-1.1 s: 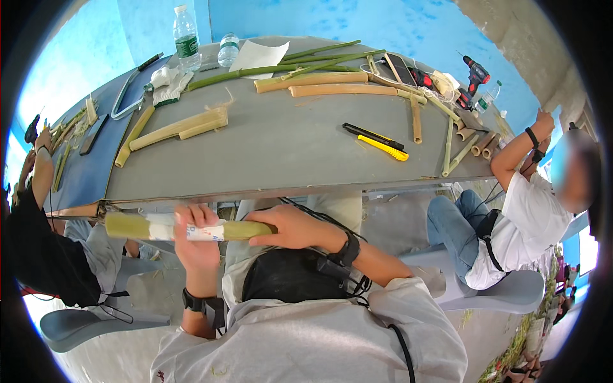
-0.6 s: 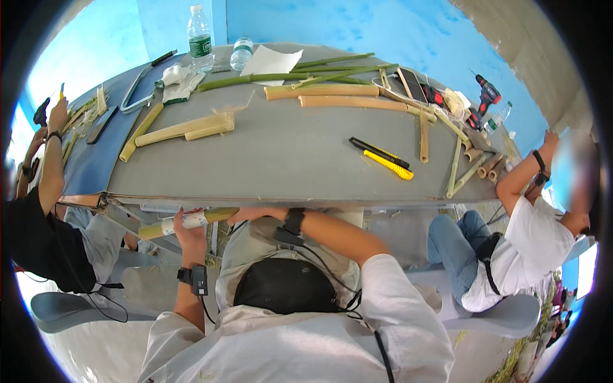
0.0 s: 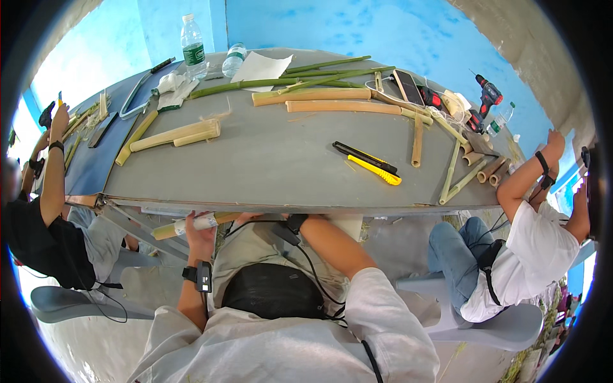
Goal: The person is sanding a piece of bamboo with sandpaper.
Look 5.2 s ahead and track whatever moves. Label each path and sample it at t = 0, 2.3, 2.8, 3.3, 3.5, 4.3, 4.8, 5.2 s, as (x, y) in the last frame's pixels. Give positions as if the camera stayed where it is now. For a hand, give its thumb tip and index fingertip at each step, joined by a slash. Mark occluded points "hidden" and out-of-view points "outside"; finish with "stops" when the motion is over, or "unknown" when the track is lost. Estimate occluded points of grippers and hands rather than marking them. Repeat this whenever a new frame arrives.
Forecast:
thick yellow-green bamboo tube: (195, 225) (186, 243) (160, 230) (168, 240) (157, 225) (162, 237) (162, 238) (152, 233)
white-backed sandpaper sheet: (195, 224) (176, 242) (153, 229) (119, 232) (164, 229) (138, 231) (147, 236) (170, 238)
left hand: (192, 212)/(199, 212) (162, 229)/(179, 240) (127, 214)/(143, 227) (110, 220)/(124, 230) (140, 214)/(149, 227) (126, 219)/(138, 232) (130, 227)/(148, 236) (134, 230)/(154, 237)
right hand: (236, 226)/(235, 210) (238, 266)/(235, 245) (218, 262)/(218, 242) (220, 265)/(230, 251) (219, 261)/(227, 248) (223, 265)/(230, 250) (220, 270)/(232, 255) (221, 269)/(230, 255)

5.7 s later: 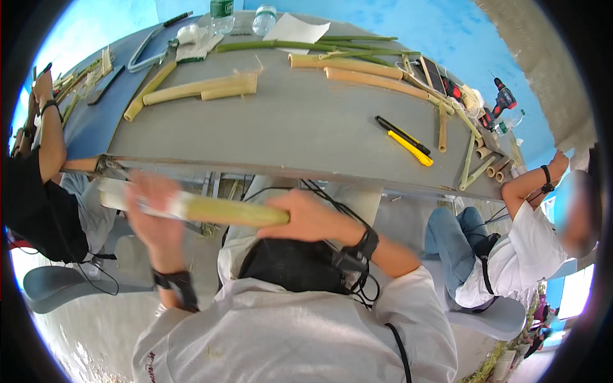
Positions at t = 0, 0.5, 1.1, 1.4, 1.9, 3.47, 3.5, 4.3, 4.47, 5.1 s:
thick yellow-green bamboo tube: (194, 209) (190, 210) (172, 208) (169, 203) (166, 202) (178, 201) (173, 197) (183, 202) (177, 199) (186, 210)
white-backed sandpaper sheet: (144, 201) (130, 203) (157, 206) (158, 202) (175, 205) (150, 196) (167, 196) (162, 198) (169, 197) (135, 199)
left hand: (133, 188)/(150, 201) (121, 189)/(138, 198) (132, 196)/(144, 207) (140, 190)/(147, 203) (145, 195)/(150, 205) (138, 188)/(143, 198) (155, 186)/(157, 196) (163, 186)/(164, 196) (160, 184)/(160, 195) (139, 182)/(142, 195)
right hand: (258, 238)/(265, 222) (256, 235)/(265, 221) (249, 238)/(251, 217) (240, 234)/(247, 215) (239, 235)/(246, 219) (238, 232)/(251, 217) (237, 231)/(249, 216) (246, 234)/(257, 219) stops

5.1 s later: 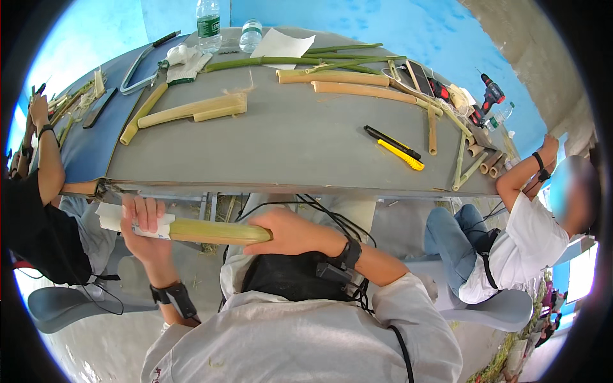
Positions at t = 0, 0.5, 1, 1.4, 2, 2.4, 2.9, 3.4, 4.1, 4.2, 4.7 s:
thick yellow-green bamboo tube: (186, 230) (182, 220) (181, 217) (192, 225) (195, 222) (179, 214) (194, 229) (190, 231) (175, 225) (191, 231) (189, 235)
white-backed sandpaper sheet: (136, 221) (165, 217) (175, 216) (144, 217) (142, 215) (183, 215) (145, 224) (124, 225) (174, 225) (136, 224) (126, 226)
left hand: (139, 204)/(143, 217) (155, 207)/(160, 218) (167, 203)/(169, 213) (145, 201)/(152, 213) (133, 197)/(141, 212) (169, 196)/(174, 212) (137, 220)/(151, 226) (118, 219)/(134, 223) (148, 220)/(157, 227) (134, 216)/(144, 225) (126, 214)/(137, 224)
right hand: (245, 253)/(255, 238) (245, 253)/(251, 237) (244, 255)/(250, 241) (253, 251)/(259, 234) (253, 245)/(266, 233) (241, 246)/(251, 233) (259, 254)/(263, 237) (253, 252)/(252, 229) (248, 260)/(251, 242) (259, 259)/(263, 243) (257, 260)/(266, 244)

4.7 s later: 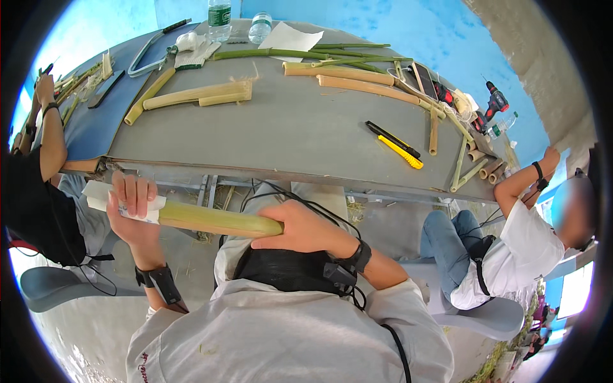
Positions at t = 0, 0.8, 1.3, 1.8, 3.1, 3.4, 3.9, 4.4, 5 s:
thick yellow-green bamboo tube: (186, 216) (119, 213) (117, 212) (126, 207) (144, 202) (145, 201) (144, 201) (139, 202) (143, 200)
white-backed sandpaper sheet: (124, 203) (101, 213) (104, 211) (114, 204) (130, 198) (134, 198) stops
thin green bamboo stick: (362, 60) (362, 60) (374, 68) (380, 62) hidden (461, 91) (433, 185) (408, 219) (393, 219)
left hand: (125, 191)/(135, 202) (99, 196)/(103, 210) (104, 192)/(105, 204) (115, 188)/(113, 198) (133, 184)/(131, 191) (137, 183)/(135, 192) (138, 183)/(136, 190) (143, 182)/(140, 195) (146, 178)/(142, 189)
right hand: (252, 246)/(261, 231) (313, 89)/(313, 76) (337, 84)/(332, 71) (366, 63)/(367, 55) unknown

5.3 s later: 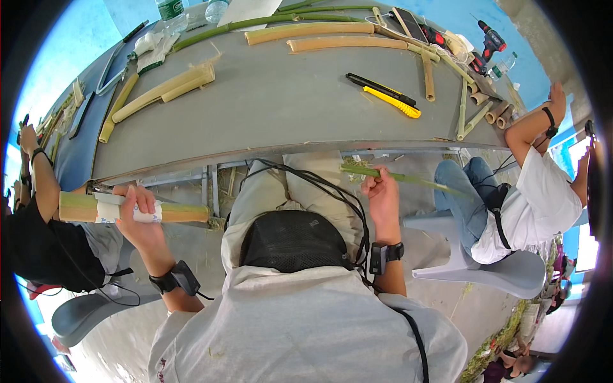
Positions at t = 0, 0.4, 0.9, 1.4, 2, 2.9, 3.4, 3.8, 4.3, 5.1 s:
thick yellow-green bamboo tube: (134, 210) (135, 208) (140, 209) (138, 208) (135, 206) (140, 205) (132, 222) (172, 203) (170, 200) (153, 198)
white-backed sandpaper sheet: (127, 209) (130, 207) (135, 208) (135, 207) (133, 204) (139, 204) (123, 224) (138, 207) (170, 201) (177, 204)
thin green bamboo stick: (407, 179) (458, 193) (466, 190) (468, 192) (466, 191) (447, 216) (387, 171) stops
left hand: (131, 189)/(130, 201) (134, 188)/(133, 199) (140, 189)/(137, 199) (140, 189)/(137, 198) (138, 185)/(135, 195) (144, 183)/(141, 194) (125, 203)/(127, 215) (119, 198)/(132, 212) (151, 197)/(153, 203) (167, 193)/(169, 203)
right hand: (384, 170)/(374, 171) (439, 174)/(433, 176) (449, 176)/(445, 179) (452, 181)/(447, 187) (455, 181)/(449, 188) (399, 212)/(393, 215) (442, 170)/(425, 162) (263, 210)/(248, 174) (262, 222)/(261, 197) (249, 220)/(249, 200)

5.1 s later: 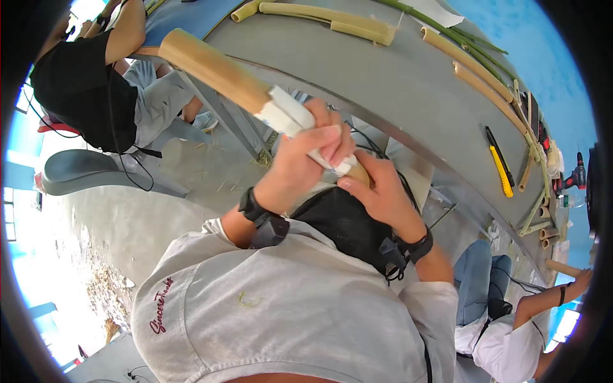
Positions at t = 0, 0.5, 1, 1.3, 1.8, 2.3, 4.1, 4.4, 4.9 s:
thick yellow-green bamboo tube: (268, 103) (289, 124) (287, 126) (284, 117) (285, 123) (271, 118) (294, 123) (288, 132) (291, 128)
white-backed sandpaper sheet: (302, 127) (238, 96) (233, 98) (227, 92) (236, 95) (247, 103) (233, 94) (217, 101) (215, 91)
left hand: (301, 111)/(292, 120) (253, 80)/(249, 94) (246, 83)/(246, 97) (252, 80)/(251, 94) (244, 80)/(241, 93) (242, 80)/(240, 92) (222, 76)/(229, 89) (222, 84)/(233, 98) (202, 68)/(214, 75)
right hand: (345, 186)/(350, 167) (347, 187)/(361, 167) (345, 182)/(359, 163) (354, 174)/(370, 150) (353, 186)/(366, 165) (346, 184)/(352, 163) (357, 184)/(371, 159) (361, 196)/(373, 170) (373, 194)/(383, 175)

